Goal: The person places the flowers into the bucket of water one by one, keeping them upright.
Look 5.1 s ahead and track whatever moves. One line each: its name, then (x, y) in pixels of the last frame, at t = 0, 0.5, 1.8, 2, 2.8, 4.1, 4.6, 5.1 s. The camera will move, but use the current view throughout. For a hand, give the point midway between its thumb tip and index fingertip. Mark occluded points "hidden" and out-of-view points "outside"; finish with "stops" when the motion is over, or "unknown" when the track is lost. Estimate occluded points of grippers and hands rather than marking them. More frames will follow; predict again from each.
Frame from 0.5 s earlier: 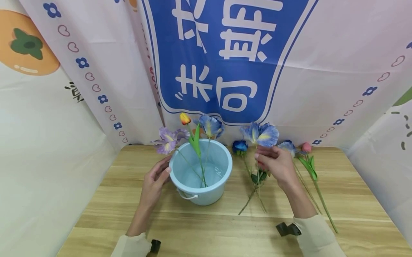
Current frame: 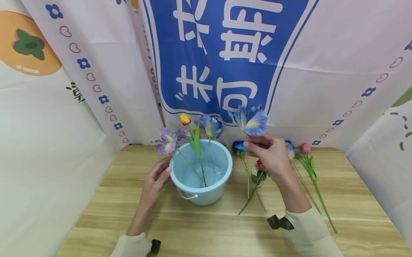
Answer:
blue iris flower: (249, 127) (229, 117) (191, 119) (192, 124) (194, 128) stops
right hand: (240, 140) (222, 131) (188, 131) (188, 136) (192, 143) (238, 144) (268, 152) (296, 159)

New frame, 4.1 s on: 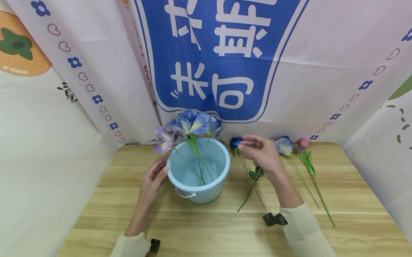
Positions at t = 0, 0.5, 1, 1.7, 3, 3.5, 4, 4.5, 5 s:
blue iris flower: (285, 148) (285, 148) (285, 148) (285, 148) (280, 131) (268, 116) (249, 101) (228, 92) (199, 96)
right hand: (235, 142) (265, 149) (293, 155) (293, 163) (281, 153) (266, 144) (245, 131) (225, 125) (201, 126)

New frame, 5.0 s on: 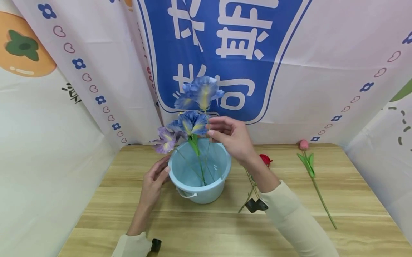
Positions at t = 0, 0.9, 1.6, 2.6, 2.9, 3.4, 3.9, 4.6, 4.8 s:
blue iris flower: (202, 97) (176, 117) (176, 128) stops
right hand: (203, 127) (180, 136) (183, 146) (196, 147) (213, 145) (243, 145) (255, 153) (244, 156) (242, 157)

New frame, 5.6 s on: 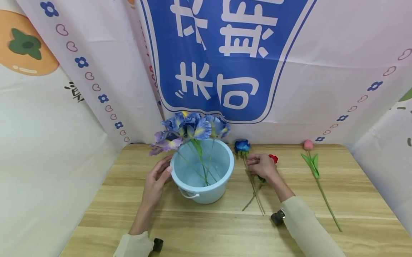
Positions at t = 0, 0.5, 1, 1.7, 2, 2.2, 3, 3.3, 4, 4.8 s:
dark blue rose: (243, 150) (248, 142) (257, 132) (255, 115) (251, 105) (246, 97) (230, 78) (221, 85) (210, 104) (203, 117)
right hand: (241, 164) (245, 157) (251, 151) (249, 139) (243, 131) (238, 125) (219, 110) (214, 114) (206, 127) (202, 136)

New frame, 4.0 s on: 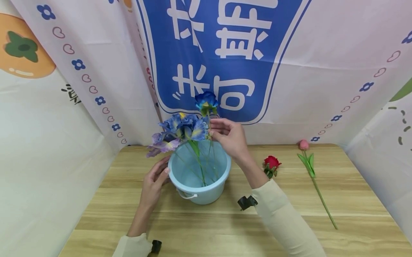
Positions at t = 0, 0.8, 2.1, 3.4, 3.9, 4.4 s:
dark blue rose: (207, 106) (200, 118) (203, 114) stops
red rose: (271, 166) (271, 166) (271, 166) (271, 166) (266, 164) (259, 166)
right hand: (204, 127) (199, 137) (233, 143) (262, 172) (259, 174) (255, 176)

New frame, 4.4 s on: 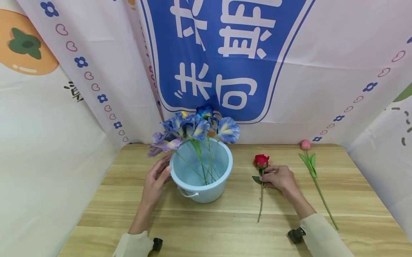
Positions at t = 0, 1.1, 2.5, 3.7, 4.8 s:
red rose: (261, 165) (267, 145) (262, 104) (220, 114) (214, 128)
right hand: (256, 175) (262, 156) (252, 121) (213, 128) (213, 138)

